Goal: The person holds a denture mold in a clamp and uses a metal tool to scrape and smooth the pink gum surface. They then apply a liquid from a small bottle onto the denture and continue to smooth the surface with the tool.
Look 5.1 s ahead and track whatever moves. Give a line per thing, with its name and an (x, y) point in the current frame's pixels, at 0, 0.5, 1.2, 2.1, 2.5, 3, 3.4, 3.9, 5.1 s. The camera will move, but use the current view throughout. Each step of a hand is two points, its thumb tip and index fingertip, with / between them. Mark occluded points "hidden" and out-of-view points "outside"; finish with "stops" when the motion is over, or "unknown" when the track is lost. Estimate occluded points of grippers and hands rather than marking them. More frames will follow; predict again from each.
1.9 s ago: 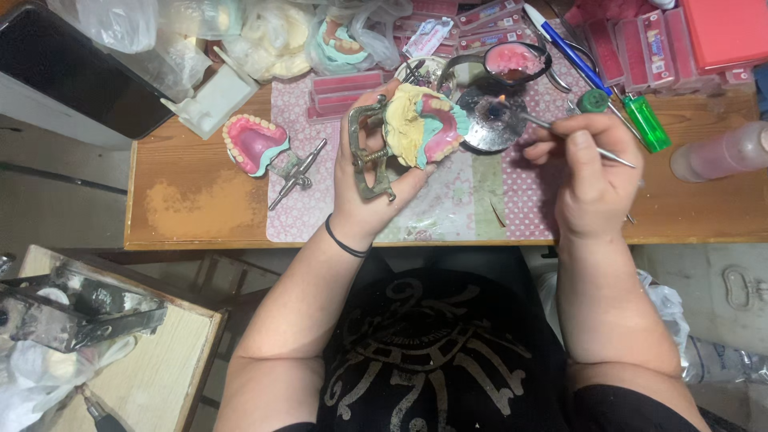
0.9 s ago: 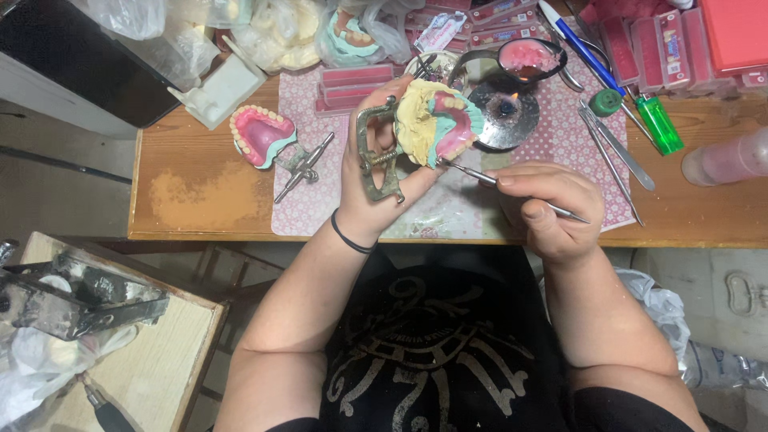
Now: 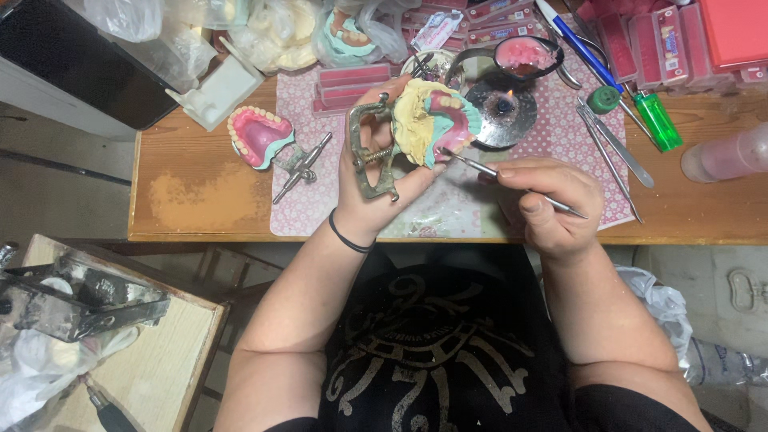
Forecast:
yellow and teal denture mold in metal clamp: (415, 128) (414, 129) (408, 124) (401, 116) (398, 116) (402, 122) (402, 124) stops
metal wax spatula: (515, 184) (519, 195) (600, 120) (576, 126) (579, 176) (571, 150) (573, 146) (572, 146) (516, 197)
round metal spirit burner: (499, 115) (499, 115) (499, 115) (502, 117) (497, 136) stops
left hand: (445, 166)/(388, 80) (441, 164)/(381, 85) (438, 166)/(377, 81) (426, 167)/(359, 83) (424, 169)/(355, 85) (442, 166)/(373, 78) (441, 161)/(384, 82) (447, 162)/(382, 84) (441, 168)/(383, 95)
right hand: (526, 203)/(501, 180) (530, 210)/(509, 198) (611, 123)/(601, 114) (591, 109)/(576, 113) (603, 158)/(583, 158) (575, 143)/(562, 138) (580, 137)/(559, 134) (583, 137)/(562, 134) (504, 215)/(494, 189)

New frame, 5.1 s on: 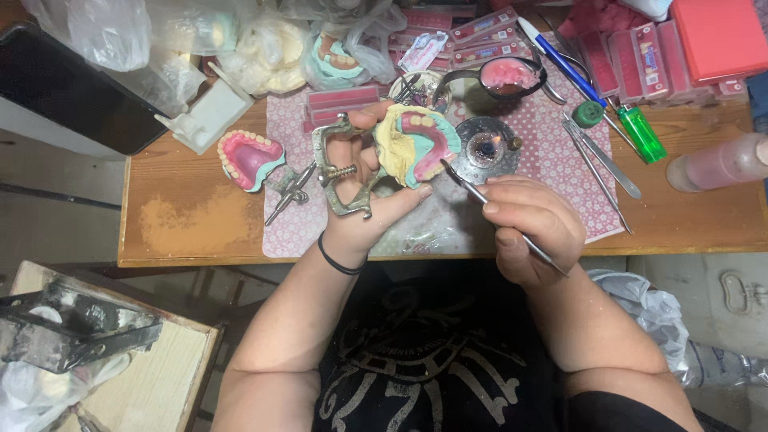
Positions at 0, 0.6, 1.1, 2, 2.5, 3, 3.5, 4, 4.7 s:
yellow and teal denture mold in metal clamp: (394, 151) (391, 149) (391, 148) (372, 149) (188, 234) (160, 233) (179, 217) stops
pink upper denture mold with metal hinge bar: (251, 160) (251, 160) (251, 160) (251, 160) (251, 160) (234, 173) (270, 198) (359, 246) (395, 262)
metal wax spatula: (504, 218) (513, 228) (481, 228) (590, 159) (457, 228) (309, 183) (351, 170) (402, 168) (515, 214)
left hand: (430, 189)/(369, 119) (428, 189)/(368, 117) (429, 185)/(364, 112) (408, 186)/(339, 112) (231, 261)/(141, 222) (200, 262)/(115, 222) (192, 274)/(100, 251) (368, 278)/(338, 212) (411, 296)/(413, 213)
right hand: (493, 237)/(483, 210) (505, 254)/(495, 225) (471, 250)/(459, 223) (591, 160)/(577, 141) (444, 235)/(433, 216) (290, 217)/(304, 198) (331, 193)/(345, 181) (391, 174)/(391, 173) (504, 195)/(485, 149)

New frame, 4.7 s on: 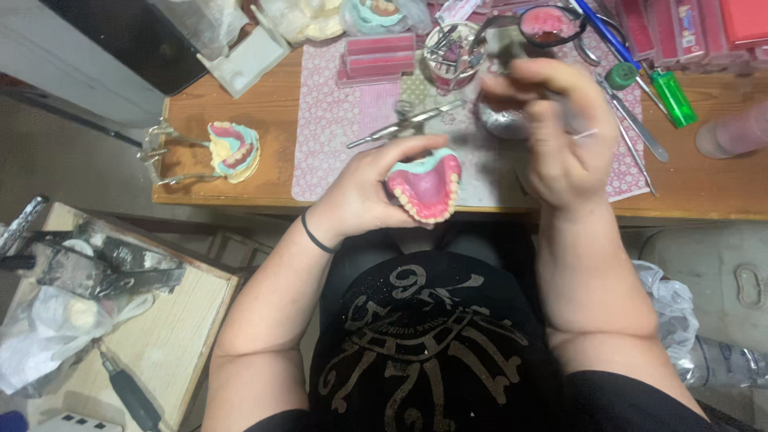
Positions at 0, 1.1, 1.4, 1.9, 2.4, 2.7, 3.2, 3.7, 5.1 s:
pink upper denture mold with metal hinge bar: (424, 186) (431, 153) stops
metal wax spatula: (546, 130) (513, 197) (498, 208) (488, 214) (501, 183) (503, 167) (483, 209) stops
left hand: (434, 225)/(442, 144) (436, 200)/(444, 113) (433, 200)/(439, 117) (431, 196)/(440, 116) (425, 196)/(433, 121) stops
right hand: (538, 105)/(521, 68) (490, 192)/(491, 187) (474, 202)/(491, 207) (466, 202)/(485, 213) (465, 179)/(482, 183) (466, 166)/(486, 172) (452, 195)/(473, 207) (451, 194)/(470, 206) (454, 187)/(470, 206)

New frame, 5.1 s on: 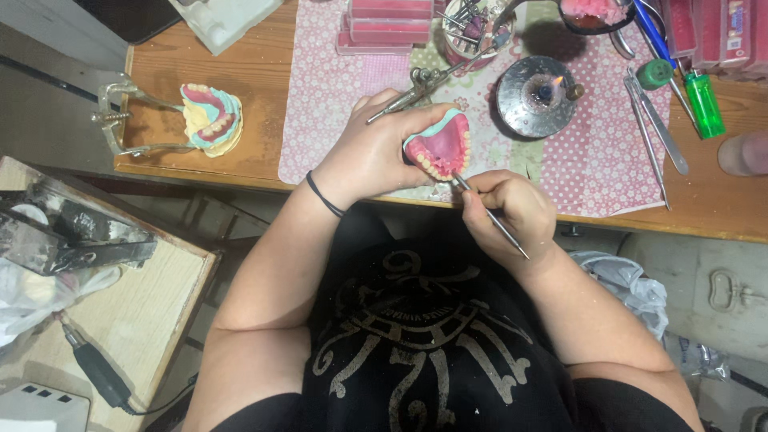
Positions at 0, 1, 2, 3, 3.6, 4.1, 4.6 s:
metal wax spatula: (490, 214) (494, 215) (525, 135) (522, 121) (644, 63) outside (699, 7)
right hand: (463, 188)/(478, 210) (470, 194)/(484, 212) (469, 163)/(468, 149) (464, 128)/(498, 152) unknown

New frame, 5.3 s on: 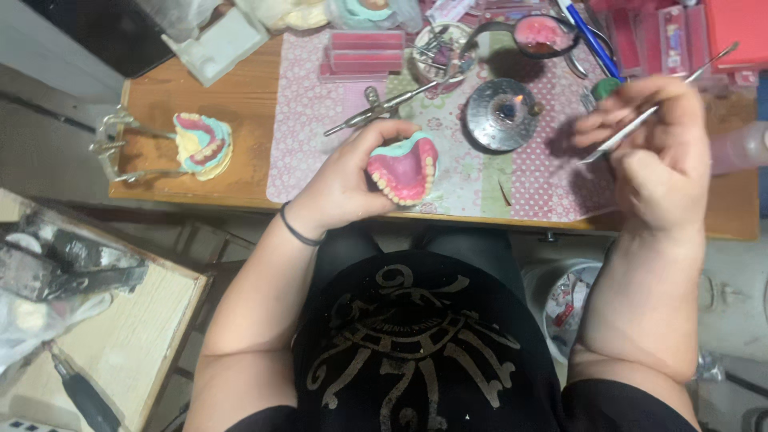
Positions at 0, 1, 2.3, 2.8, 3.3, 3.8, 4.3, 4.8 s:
pink upper denture mold with metal hinge bar: (403, 169) (417, 170) (388, 162) (391, 164) (392, 166) (388, 165) (391, 169) (392, 172)
metal wax spatula: (658, 106) (565, 160) stops
flat steel scalpel: hidden (603, 125) (437, 176) (434, 171) stops
left hand: (405, 201)/(413, 130) (431, 212)/(417, 135) (410, 194)/(378, 120) (408, 198)/(377, 128) (410, 199)/(380, 130) (408, 197)/(378, 126) (408, 200)/(383, 128) (408, 204)/(387, 134)
right hand: (614, 138)/(629, 100) (628, 144)/(623, 132) (438, 172)/(430, 185) (435, 166)/(437, 184) (434, 163)/(437, 182) (439, 178)/(441, 179) (425, 176)/(434, 176) (418, 181)/(450, 185)

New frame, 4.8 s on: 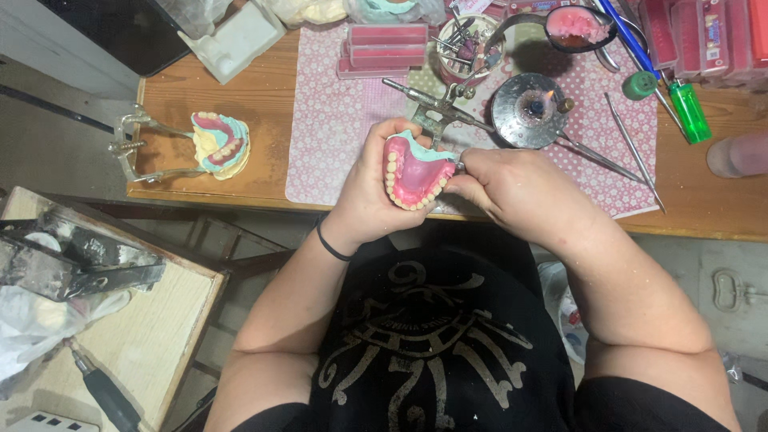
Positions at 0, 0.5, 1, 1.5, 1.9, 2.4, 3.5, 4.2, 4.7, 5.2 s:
pink upper denture mold with metal hinge bar: (418, 170) (417, 169) (417, 165) (421, 164) (384, 142) (392, 149) (420, 161) (423, 163) (428, 163) (432, 163)
flat steel scalpel: (462, 167) (460, 167) (456, 164) (464, 154) (475, 161) (490, 197) (480, 150) (455, 152) (457, 162) (457, 164)
left hand: (434, 204)/(413, 131) (434, 203)/(414, 129) (436, 198)/(414, 125) (435, 197)/(415, 122) (413, 167)/(358, 100) (415, 172)/(368, 105) (438, 191)/(412, 121) (438, 197)/(418, 124) (432, 195)/(422, 121) (452, 200)/(425, 122)
right hand: (445, 180)/(478, 184) (445, 179)/(477, 189) (441, 174)/(472, 192) (456, 173)/(478, 172) (475, 176)/(478, 165) (491, 202)/(496, 188) (483, 161)/(496, 160) (454, 178)/(493, 160) (458, 176)/(486, 177) (447, 198)/(490, 179)

